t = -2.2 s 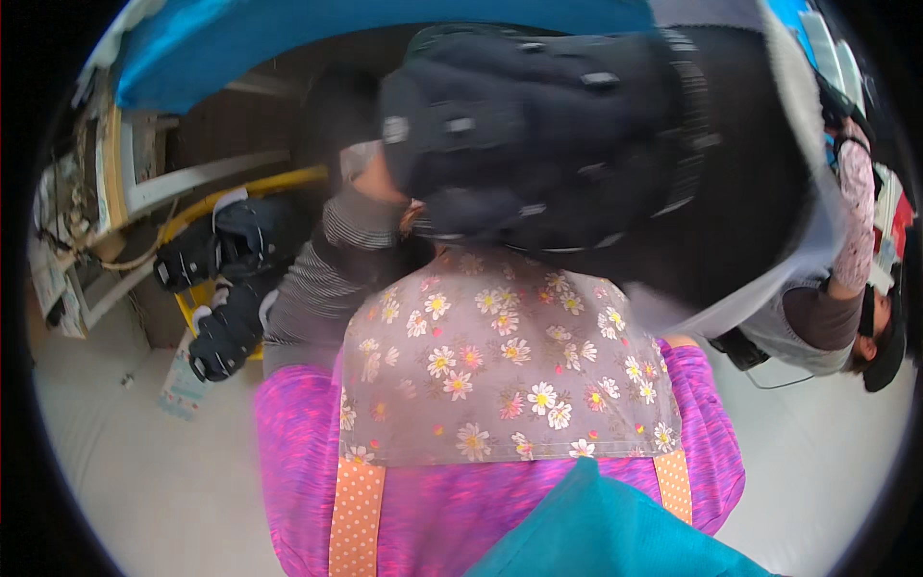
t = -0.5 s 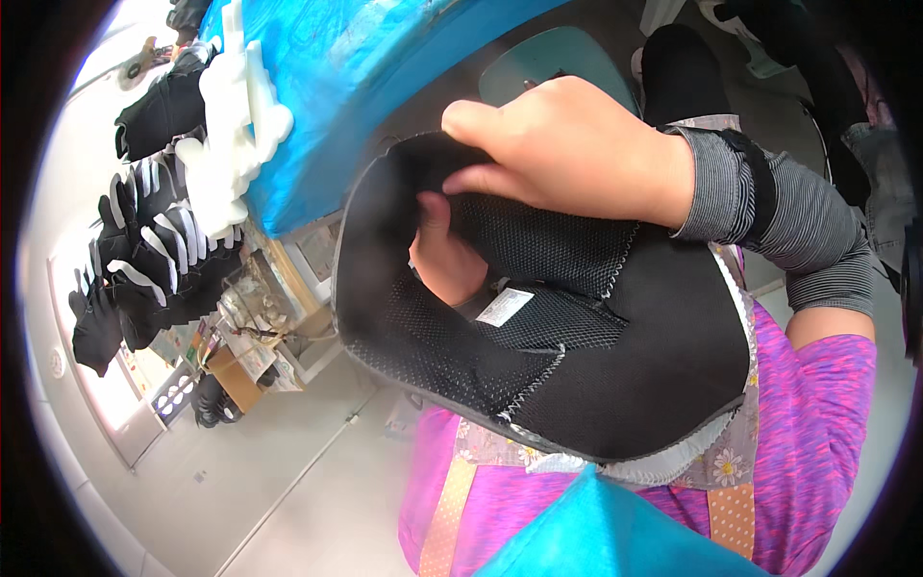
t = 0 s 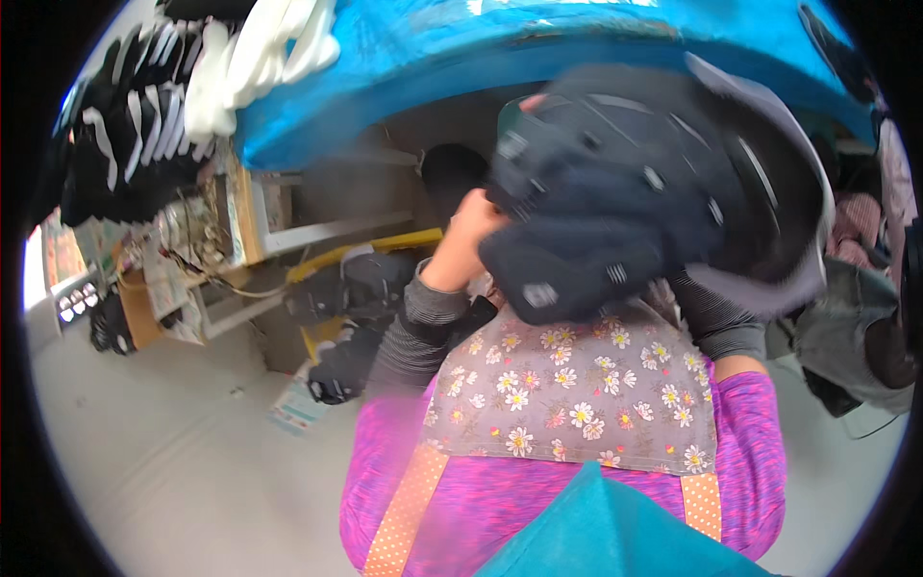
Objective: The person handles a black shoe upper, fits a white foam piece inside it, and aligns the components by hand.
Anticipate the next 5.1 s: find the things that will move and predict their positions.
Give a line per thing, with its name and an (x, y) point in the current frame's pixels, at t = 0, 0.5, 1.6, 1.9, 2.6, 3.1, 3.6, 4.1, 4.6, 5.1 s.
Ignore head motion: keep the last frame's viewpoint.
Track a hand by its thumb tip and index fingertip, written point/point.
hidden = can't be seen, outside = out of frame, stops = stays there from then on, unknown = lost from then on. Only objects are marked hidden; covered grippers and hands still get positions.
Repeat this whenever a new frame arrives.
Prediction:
black shoe upper with gray trim: (649, 195) (673, 181) (586, 91) (509, 71) (482, 109) (445, 170) (263, 389) (291, 324) (304, 302) (323, 303)
left hand: (530, 210)/(533, 195) (576, 231)/(557, 244) (568, 207)/(464, 115) (471, 162)/(426, 122) (439, 219)/(405, 184) (427, 256)/(398, 225) (290, 401)/(292, 414) (273, 325)/(276, 343) (276, 305)/(273, 315) (290, 293)/(287, 302)
right hand: (564, 161)/(540, 166) (588, 147)/(566, 152) (522, 173)/(510, 130) (490, 196)/(482, 182) (493, 136)/(477, 104) (464, 194)/(459, 174) (512, 183)/(507, 187) (561, 187)/(556, 193) (579, 192)/(576, 195) (568, 211)/(567, 213)

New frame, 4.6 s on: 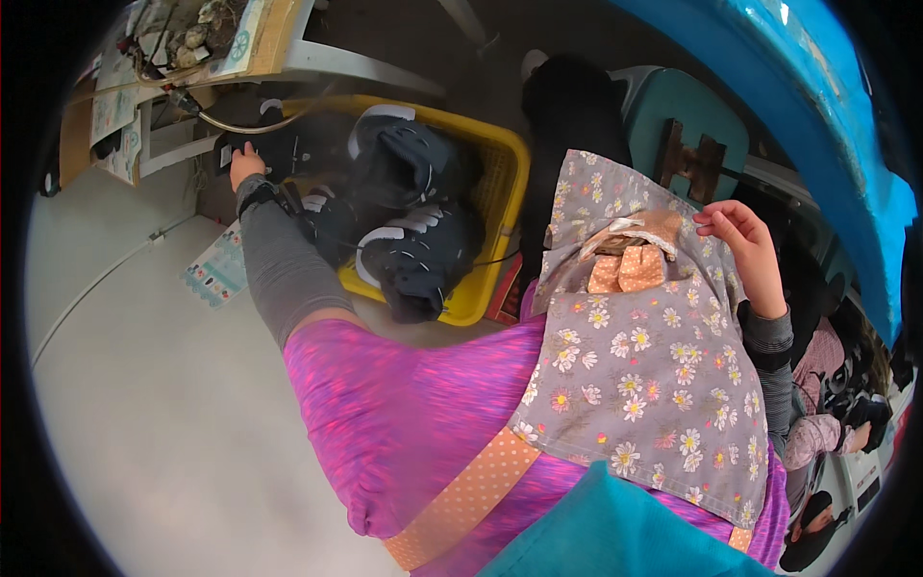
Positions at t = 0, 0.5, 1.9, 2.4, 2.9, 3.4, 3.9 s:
black shoe upper with gray trim: (288, 144) (312, 153) (311, 142) (308, 140) (302, 157) stops
left hand: (248, 138)/(239, 149) (271, 127)/(262, 137) (285, 126)/(272, 149) (309, 153)/(286, 151) (274, 177)/(267, 179) unknown
right hand: (716, 215)/(706, 211) (694, 222)/(686, 219) (679, 222)/(674, 219) (672, 230)/(668, 227) (684, 224)/(680, 217) (675, 232)/(671, 220) (702, 236)/(696, 229)

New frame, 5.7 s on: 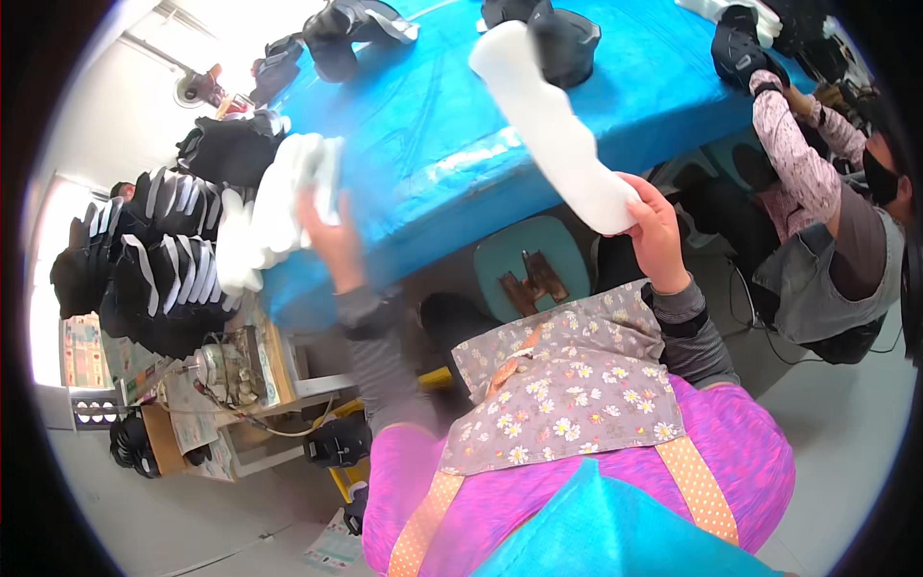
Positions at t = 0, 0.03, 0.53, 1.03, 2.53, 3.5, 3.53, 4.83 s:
white foam padding strip: (555, 133) (550, 138) (499, 200) (532, 202) (661, 211) (616, 212) (610, 209) (339, 225)
black shoe upper with gray trim: (562, 46) (562, 46) (562, 46) (562, 46) (562, 46) (562, 46) (562, 46) (442, 189)
left hand: (338, 200)/(305, 190) (366, 192)/(335, 175) (435, 213)/(391, 177) (533, 261)/(521, 224) (566, 84)/(540, 56) (406, 155)/(395, 156) (405, 158)/(392, 155) (406, 207)/(374, 188)
right hand: (630, 197)/(610, 175) (627, 200)/(605, 179) (609, 198)/(587, 192) (564, 241)/(555, 190) (680, 228)/(684, 208) (643, 221)/(639, 204) (638, 217)/(632, 199) (367, 188)/(369, 157)

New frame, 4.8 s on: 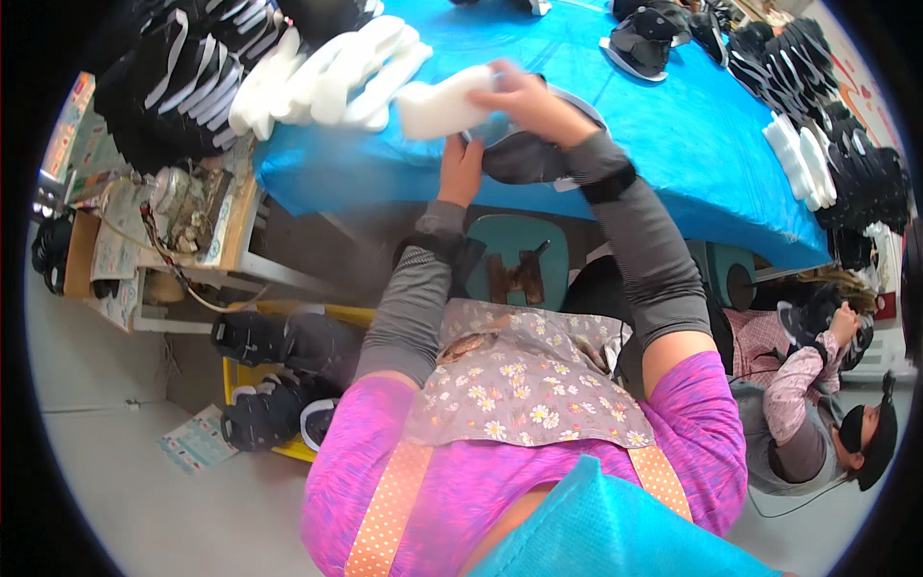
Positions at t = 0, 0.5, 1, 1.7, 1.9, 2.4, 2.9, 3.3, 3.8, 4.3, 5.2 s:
white foam padding strip: (447, 104) (531, 126) (529, 132) (531, 130) (529, 130) (521, 133) (515, 150) (513, 143) (505, 139) (507, 142) (517, 138)
black shoe upper with gray trim: (534, 144) (545, 152) (544, 149) (547, 148) (547, 149) (543, 139) (538, 136) (543, 136) (554, 138) (561, 143) (565, 145)
left hand: (476, 139)/(457, 104) (501, 151)/(477, 102) (504, 156)/(480, 105) (503, 156)/(481, 104) (504, 157)/(481, 104) (512, 168)/(472, 115) (492, 143)/(480, 120) (499, 140)/(475, 115) (494, 130)/(477, 102) (488, 133)/(491, 109) (518, 128)/(535, 106)
right hand: (470, 96)/(481, 75) (567, 136)/(564, 101) (558, 146)/(558, 115) (562, 144)/(563, 114) (559, 144)/(561, 116) (545, 140)/(544, 111) (546, 159)/(534, 130) (541, 150)/(531, 124) (536, 144)/(526, 118) (530, 152)/(531, 120) (526, 146)/(540, 117)

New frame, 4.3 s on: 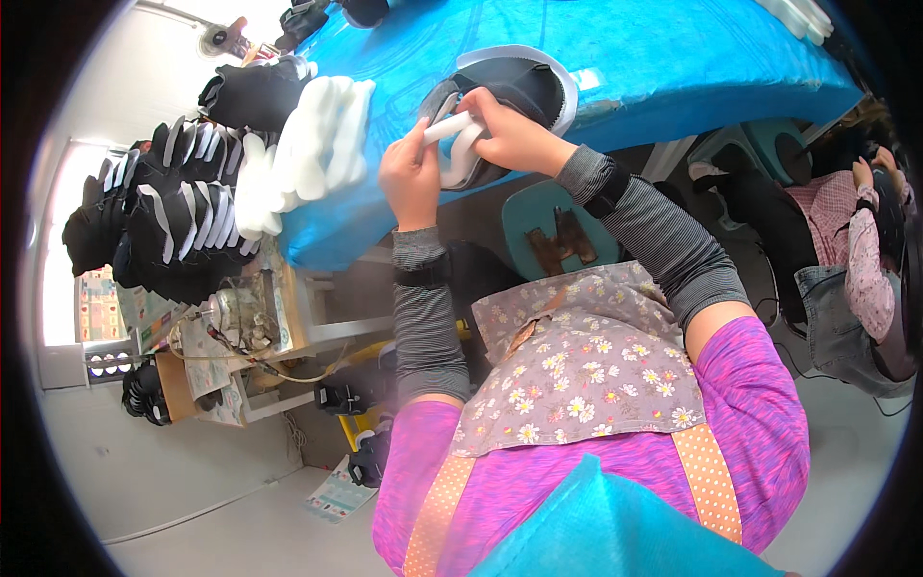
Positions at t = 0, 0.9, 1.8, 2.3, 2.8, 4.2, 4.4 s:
white foam padding strip: (456, 143) (458, 136) (444, 126) stops
black shoe upper with gray trim: (505, 113) (508, 113) (497, 127) (492, 133) (496, 132) stops
left hand: (436, 145)/(424, 123) (453, 127)/(451, 99) (448, 174)/(435, 142) (429, 155)/(431, 150) (438, 178)/(435, 151) (491, 154)/(466, 134) (490, 153)/(466, 142)
right hand: (480, 140)/(463, 111) (470, 138)/(468, 103) (465, 117)/(451, 96) (468, 127)/(468, 112) (473, 136)/(461, 116) (486, 118)/(461, 117) (485, 117)/(470, 124)

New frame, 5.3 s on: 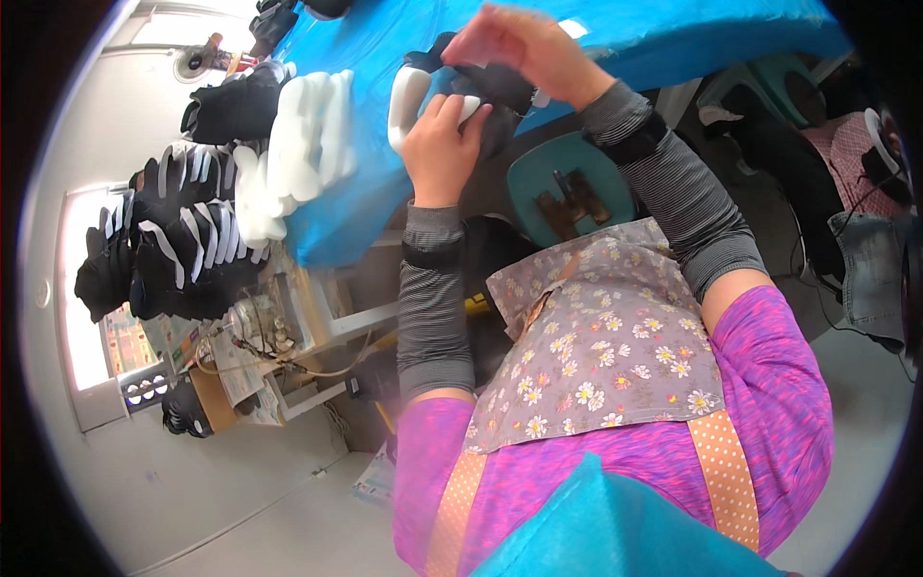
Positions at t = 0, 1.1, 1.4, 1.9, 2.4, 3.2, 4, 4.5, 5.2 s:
white foam padding strip: (421, 105) hidden hidden (442, 151) (678, 209) (570, 143) (560, 144) (560, 245) (582, 236)
black shoe upper with gray trim: (476, 98) (414, 90) (439, 118) (550, 121) (609, 148) (605, 139) (610, 103) (617, 257) (610, 229)
left hand: (487, 111)/(466, 113) (393, 177)/(338, 162) (365, 152)/(385, 133) (333, 191)/(353, 168) (465, 177)/(474, 128) (443, 157)/(445, 162) (501, 244)/(517, 233) (521, 358)/(529, 306) (505, 322)/(526, 245)
right hand: (488, 14)/(459, 44) (474, 84)/(476, 95) (507, 118)/(507, 110) (728, 65)/(696, 53) (760, 63)/(716, 35) (737, 66)/(710, 57) (678, 111)/(667, 79) (651, 278)/(605, 247) (622, 208)/(588, 180)

